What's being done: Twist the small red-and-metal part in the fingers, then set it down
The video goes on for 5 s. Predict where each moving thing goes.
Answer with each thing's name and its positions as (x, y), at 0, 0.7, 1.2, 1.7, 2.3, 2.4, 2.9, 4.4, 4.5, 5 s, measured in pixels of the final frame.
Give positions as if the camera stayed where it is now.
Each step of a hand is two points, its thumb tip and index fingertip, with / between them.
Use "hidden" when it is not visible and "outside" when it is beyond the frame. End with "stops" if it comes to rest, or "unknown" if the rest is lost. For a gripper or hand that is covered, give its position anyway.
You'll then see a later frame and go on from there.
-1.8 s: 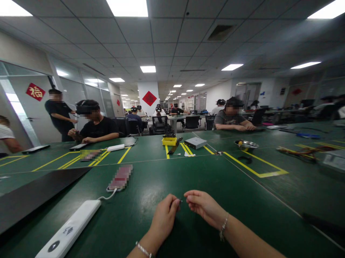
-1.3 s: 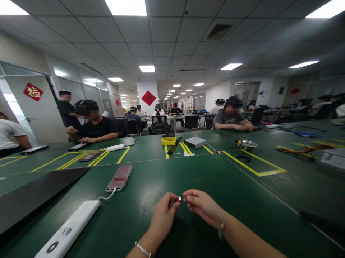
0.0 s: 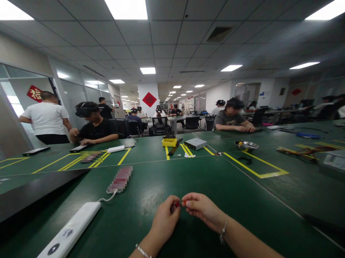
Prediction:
left hand: (178, 208)/(182, 205) (178, 204)/(178, 205) (179, 209)/(178, 205) (179, 206)/(180, 205) (178, 204)/(181, 206) (179, 206)/(181, 205) (179, 211)/(180, 205) (178, 210)/(180, 200) stops
right hand: (186, 205)/(184, 201) (186, 201)/(186, 200) (187, 195)/(187, 201) (187, 206)/(187, 201) (188, 195)/(187, 199) (187, 197)/(187, 199) (187, 200)/(187, 200) (188, 194)/(187, 199) stops

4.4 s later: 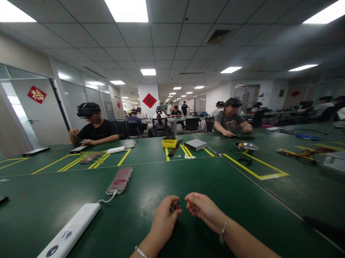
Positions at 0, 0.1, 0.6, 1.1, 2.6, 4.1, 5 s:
left hand: (178, 211)/(179, 202) (178, 212)/(180, 203) (178, 208)/(180, 200) (179, 209)/(179, 203) (179, 211)/(180, 204) (179, 210)/(180, 208) (180, 210)/(181, 211)
right hand: (188, 195)/(187, 201) (188, 195)/(187, 201) (188, 196)/(187, 202) (187, 200)/(186, 201) (187, 202)/(187, 202) (185, 208)/(185, 205) (182, 206)/(182, 206)

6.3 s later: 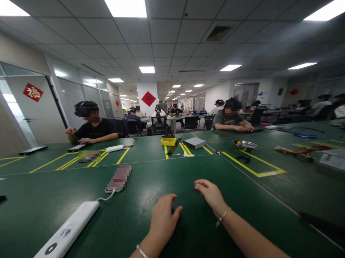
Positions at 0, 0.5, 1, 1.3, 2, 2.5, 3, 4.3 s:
small red-and-metal part: (196, 187) (223, 187) (248, 187) (248, 187) hidden hidden hidden (178, 200)
small orange-red cap: hidden hidden hidden hidden hidden hidden (245, 188) (185, 193)
left hand: (178, 208)/(177, 199) (176, 210)/(176, 204) (175, 209)/(175, 201) (175, 210)/(176, 202) (175, 211)/(176, 202) (176, 209)/(177, 203) (179, 203)/(181, 208) (181, 204)/(178, 199)
right hand: (199, 186)/(196, 185) (251, 184)/(249, 186) (203, 186)/(201, 178) (185, 211)/(179, 196) (244, 185)/(240, 182) (231, 179)/(227, 176) (186, 208)/(177, 196) (187, 194)/(188, 192)

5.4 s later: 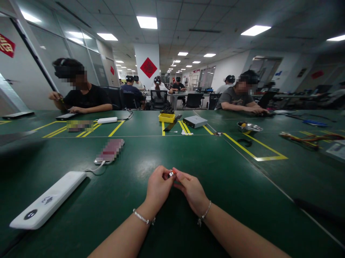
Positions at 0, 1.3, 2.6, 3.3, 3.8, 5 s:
small red-and-metal part: (170, 174) (247, 168) hidden (178, 173) (174, 170) (175, 171)
small orange-red cap: (174, 173) (246, 166) (246, 166) (246, 166) hidden (185, 170)
left hand: (173, 175)/(170, 178) (173, 174)/(172, 166) (179, 182)/(178, 172) (176, 176)/(178, 177) (173, 171)/(176, 173) (174, 173)/(176, 175)
right hand: (178, 173)/(173, 170) (214, 160)/(214, 153) unknown

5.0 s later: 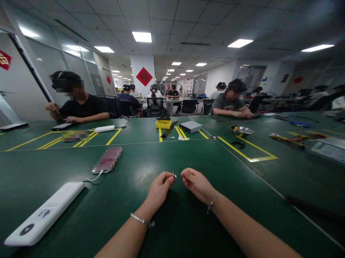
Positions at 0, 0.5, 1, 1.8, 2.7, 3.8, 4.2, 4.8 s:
small red-and-metal part: (174, 176) (175, 179) (173, 177) (221, 162) (239, 170) hidden hidden (173, 178)
small orange-red cap: (182, 174) (179, 177) (175, 176) hidden (240, 169) stops
left hand: (173, 178)/(175, 180) (175, 183)/(175, 180) (173, 181)/(173, 179) (170, 181)/(170, 174) (171, 184)/(173, 177) (174, 189)/(178, 182) (175, 187)/(178, 182) (174, 178)/(175, 182)
right hand: (183, 172)/(183, 176) (180, 177)/(180, 174) (179, 175)/(175, 174) (221, 161)/(218, 160) (206, 164)/(205, 158) (235, 167)/(231, 164) (223, 163)/(218, 161) (196, 172)/(191, 163)

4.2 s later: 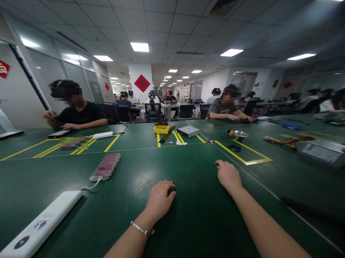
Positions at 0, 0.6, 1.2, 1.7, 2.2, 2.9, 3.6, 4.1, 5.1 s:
small red-and-metal part: hidden (172, 183) (171, 181) (169, 183) (169, 184) (170, 184) (182, 178) (231, 168) (233, 171)
small orange-red cap: (235, 172) (235, 172) (207, 178) (177, 185) (181, 185) (173, 181) (183, 176) (201, 174) (234, 169)
left hand: (174, 192)/(176, 187) (172, 183)/(173, 187) (169, 180)/(171, 178) (172, 187)/(171, 182) (173, 187)/(173, 182) (171, 185)/(171, 184) (175, 190)/(173, 180) (165, 181)/(165, 178) (174, 188)/(173, 179)
right hand: (219, 167)/(215, 165) (193, 177)/(189, 168) (214, 173)/(211, 172) (180, 188)/(179, 185) (180, 180)/(180, 181) (175, 180)/(171, 179) (183, 176)/(180, 173) (231, 167)/(229, 168) (171, 200)/(167, 183)

